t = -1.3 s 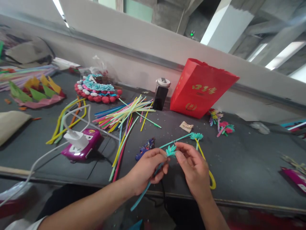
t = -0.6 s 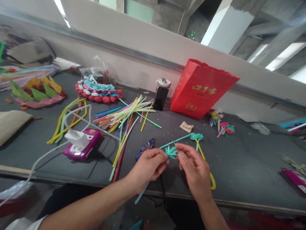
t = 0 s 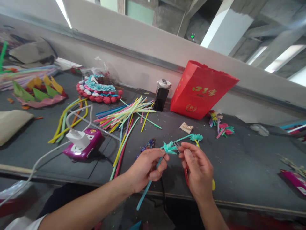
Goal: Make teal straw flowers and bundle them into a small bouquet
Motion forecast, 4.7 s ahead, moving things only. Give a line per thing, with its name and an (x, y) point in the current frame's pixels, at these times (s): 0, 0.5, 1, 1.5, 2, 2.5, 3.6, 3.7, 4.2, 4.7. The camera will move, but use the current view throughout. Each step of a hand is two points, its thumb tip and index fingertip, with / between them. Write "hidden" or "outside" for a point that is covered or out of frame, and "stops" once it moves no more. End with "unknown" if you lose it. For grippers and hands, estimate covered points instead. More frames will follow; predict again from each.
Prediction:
teal straw flower with blue stem: (169, 148) (168, 146) (168, 148) (166, 148) (147, 124) (145, 125) (155, 148) (156, 148) (157, 151) (157, 151)
blue hot glue gun: (148, 146) (148, 146) (148, 146) (148, 146) (148, 146) (160, 154) (176, 161) (173, 160) (167, 161) (167, 161)
left hand: (166, 151)/(169, 159) (164, 151)/(167, 158) (168, 155)/(167, 158) (168, 154)/(169, 163) (149, 130)/(152, 135) (147, 130)/(150, 135) (154, 158)/(157, 160) (155, 159)/(158, 162) (156, 162)/(158, 165) (157, 162)/(159, 166)
right hand: (186, 151)/(183, 145) (175, 155)/(175, 148) (175, 154)/(174, 152) (173, 154)/(172, 152) (156, 160)/(160, 151) (164, 162)/(161, 153) (185, 178)/(183, 169) (183, 179)/(182, 169) (181, 176)/(182, 170) (182, 176)/(182, 170)

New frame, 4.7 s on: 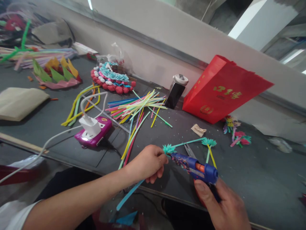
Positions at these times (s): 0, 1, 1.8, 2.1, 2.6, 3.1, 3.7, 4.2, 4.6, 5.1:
teal straw flower with blue stem: (168, 149) (168, 151) (168, 150) (168, 149) (168, 149) (168, 150) (169, 151) (169, 150) (167, 144) (156, 125)
blue hot glue gun: (195, 167) (195, 168) (195, 168) (195, 168) (194, 167) (195, 167) (194, 167) (194, 167) (193, 163) (165, 178)
left hand: (168, 162)/(169, 166) (166, 162)/(168, 166) (165, 162)/(168, 165) (165, 161)/(168, 165) (165, 162)/(168, 165) (166, 162)/(167, 166) (166, 160)/(167, 167) (166, 160)/(166, 168) (166, 154)/(165, 161) (152, 130)/(148, 137)
right hand: (197, 183)/(195, 175) (197, 182)/(194, 173) (198, 183)/(197, 175) (199, 183)/(196, 174) (199, 183)/(196, 174) (198, 183)/(195, 174) (197, 181)/(195, 174) (197, 182)/(194, 174) (193, 176)/(187, 169) (167, 185)/(165, 168)

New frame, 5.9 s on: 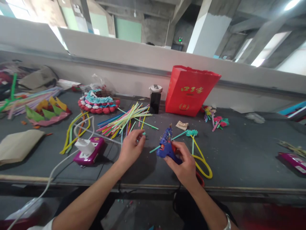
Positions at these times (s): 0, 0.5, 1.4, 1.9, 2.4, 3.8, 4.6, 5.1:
blue hot glue gun: (166, 145) (168, 140) (156, 131) (151, 130) (143, 125) (156, 134) (155, 132) (159, 135)
long translucent glue stick: (101, 135) (101, 135) (101, 135) (101, 135) (121, 134) (224, 159) (228, 150) (216, 138)
left hand: (144, 137)/(145, 132) (166, 154)/(168, 144) (155, 141)/(156, 145) (150, 140)/(152, 148) (140, 132)/(148, 140) (160, 144)/(158, 142) (157, 141)/(158, 143) (162, 145)/(161, 145)
right hand: (165, 155)/(169, 144) (168, 153)/(166, 142) (164, 143)/(164, 133) (114, 131)/(114, 132) (143, 140)/(143, 141) (163, 139)/(164, 140) (165, 138)/(164, 139) (168, 139)/(170, 143)

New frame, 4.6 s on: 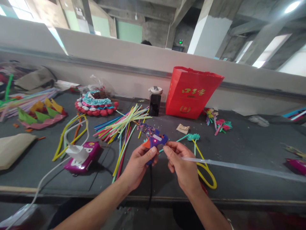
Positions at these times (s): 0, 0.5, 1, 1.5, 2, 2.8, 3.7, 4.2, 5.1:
long translucent glue stick: (244, 168) (226, 151) (239, 164) (234, 192) (231, 191) hidden (242, 205) (234, 193) (204, 189)
left hand: (157, 148)/(158, 150) (163, 154)/(161, 152) (151, 142)/(158, 145) (149, 143)/(158, 146) (156, 149)/(160, 154) (151, 145)/(156, 150) (154, 147)/(156, 151) (149, 144)/(156, 149) (148, 143)/(154, 147)
right hand: (166, 146)/(165, 146) (169, 147)/(171, 151) (174, 148)/(175, 153) (176, 151)/(175, 153) (171, 147)/(170, 142) unknown

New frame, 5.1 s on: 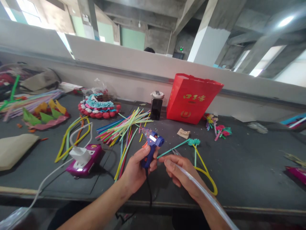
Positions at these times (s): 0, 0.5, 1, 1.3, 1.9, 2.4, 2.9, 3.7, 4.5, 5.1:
blue hot glue gun: (153, 142) (154, 143) (159, 148) (160, 148) (163, 152) (162, 154) (161, 154) (162, 154) stops
long translucent glue stick: (207, 194) (206, 189) (206, 187) (205, 189) (202, 190) (199, 190) (200, 191) (201, 192) (199, 194) (199, 195)
left hand: (151, 146)/(157, 151) (152, 148)/(158, 152) (156, 153)/(161, 160) (157, 155)/(162, 164) (161, 160)/(166, 167) (161, 164)/(165, 167) (159, 160)/(164, 166) (160, 161)/(165, 168) (160, 162)/(164, 169) (161, 163)/(163, 170)
right hand: (165, 160)/(160, 163) (175, 160)/(176, 159) (178, 163)/(178, 161) (176, 164)/(176, 162) (177, 165)/(177, 163) (180, 174)/(183, 169) (183, 171)/(184, 174) (184, 172)/(183, 174) (181, 174)/(182, 171) (181, 175)/(183, 173)

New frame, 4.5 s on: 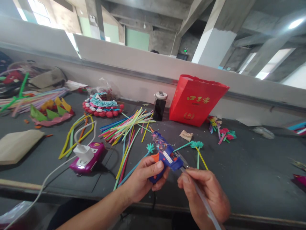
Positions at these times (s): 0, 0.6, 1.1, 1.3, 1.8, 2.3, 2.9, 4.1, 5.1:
teal straw flower with blue stem: (151, 148) (151, 148) (151, 148) (151, 148) (151, 148) (151, 148) (154, 148) (146, 146) (144, 145)
blue hot glue gun: (165, 157) (166, 157) (163, 152) (159, 148) (161, 148) (182, 141) (180, 146) (214, 150) (205, 157)
long translucent glue stick: (203, 199) (203, 200) (200, 192) (201, 187) (201, 175) (219, 162) (220, 162) (251, 167) (235, 159)
teal straw: (182, 147) (182, 147) (182, 147) (182, 147) (182, 147) (182, 147) (182, 147) (182, 147) (176, 151)
left hand: (163, 163)/(167, 170) (164, 164)/(166, 172) (161, 156)/(166, 166) (156, 150)/(162, 157) (160, 153)/(161, 157) (152, 148)/(152, 148) (150, 153)/(150, 155) (143, 149)/(146, 142) (152, 157)/(152, 161)
right hand: (185, 176)/(186, 174) (185, 178)/(186, 176) (175, 168)/(180, 163) (173, 167)/(173, 159) (153, 176)/(154, 170) (178, 161)/(179, 164) (182, 167)/(181, 167) (214, 169)/(212, 167) (215, 172)/(212, 171)

